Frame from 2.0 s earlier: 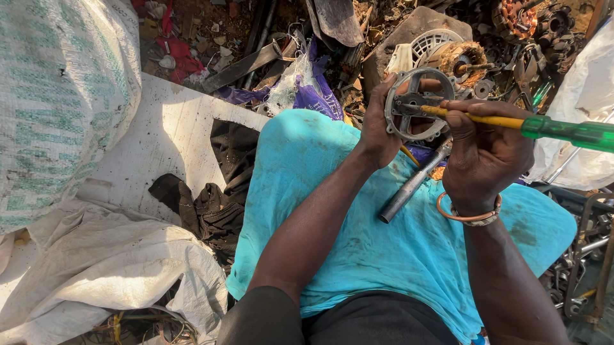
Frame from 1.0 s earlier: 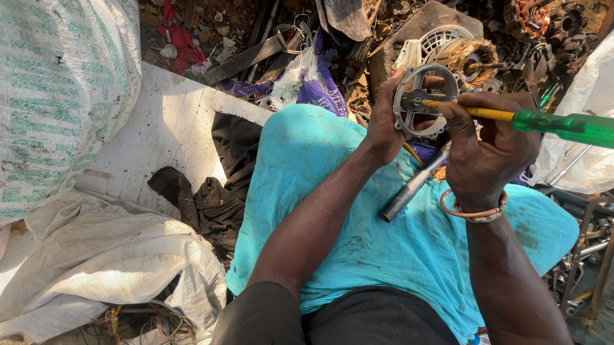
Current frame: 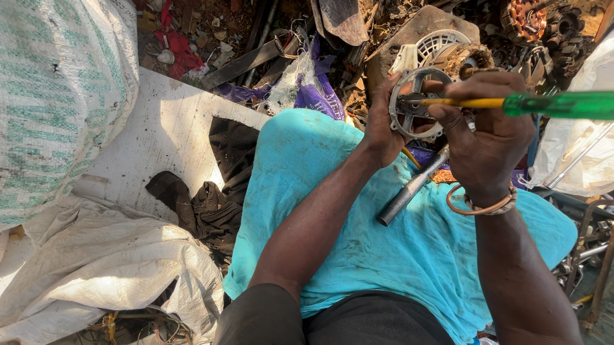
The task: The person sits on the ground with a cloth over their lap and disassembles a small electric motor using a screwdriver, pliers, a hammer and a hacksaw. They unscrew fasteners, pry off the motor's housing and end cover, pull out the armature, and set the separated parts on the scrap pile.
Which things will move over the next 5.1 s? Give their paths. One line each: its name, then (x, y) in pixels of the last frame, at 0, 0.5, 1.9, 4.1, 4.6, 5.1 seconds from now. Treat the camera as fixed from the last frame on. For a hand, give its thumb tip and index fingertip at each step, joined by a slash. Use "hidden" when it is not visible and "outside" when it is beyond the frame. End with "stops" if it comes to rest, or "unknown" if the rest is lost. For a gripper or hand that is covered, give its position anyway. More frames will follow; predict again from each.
green-handled screwdriver with yellow shaft: (508, 103) (507, 107) (527, 113) hidden (577, 192) (597, 213)
right hand: (436, 102)/(461, 76) (435, 117)/(449, 97) (444, 118)/(466, 85) (514, 176)/(493, 179) (546, 181)/(552, 171) (561, 204)/(558, 195)

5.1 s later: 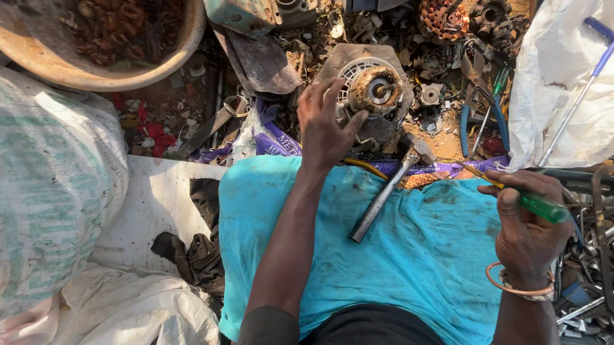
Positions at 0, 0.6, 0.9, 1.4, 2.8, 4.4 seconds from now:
green-handled screwdriver with yellow shaft: (518, 195) (460, 170) (454, 162) (445, 162) stops
rusty motor stator with windings: (374, 90) (379, 95) (363, 88) (384, 95) (321, 89) (341, 138)
white vented motor housing with rotor: (361, 84) (382, 83) (370, 82) (363, 86) stops
left hand: (366, 113)/(343, 76) (396, 126)/(368, 75) (385, 116)/(350, 64) (402, 128)/(375, 69) (285, 87)/(307, 73) (304, 123)/(328, 112)
right hand: (502, 190)/(503, 180) (445, 167)/(452, 160) (440, 163)/(444, 155) (414, 181)/(429, 168) (375, 201)/(392, 181) unknown

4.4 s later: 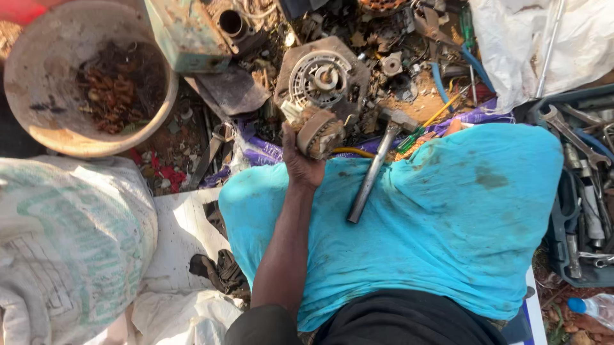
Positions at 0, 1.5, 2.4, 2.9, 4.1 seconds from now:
rusty motor stator with windings: (319, 132) (362, 149) (319, 139) (284, 132) (260, 143)
rusty hacksaw: hidden (342, 128) outside outside outside
clear plastic water bottle with blue cap: (597, 308) (597, 308) (597, 308) (597, 308) outside
left hand: (283, 130)/(305, 113) (316, 116)/(359, 123) (275, 121)/(317, 119) (259, 119)/(285, 102) (228, 134)/(267, 111)

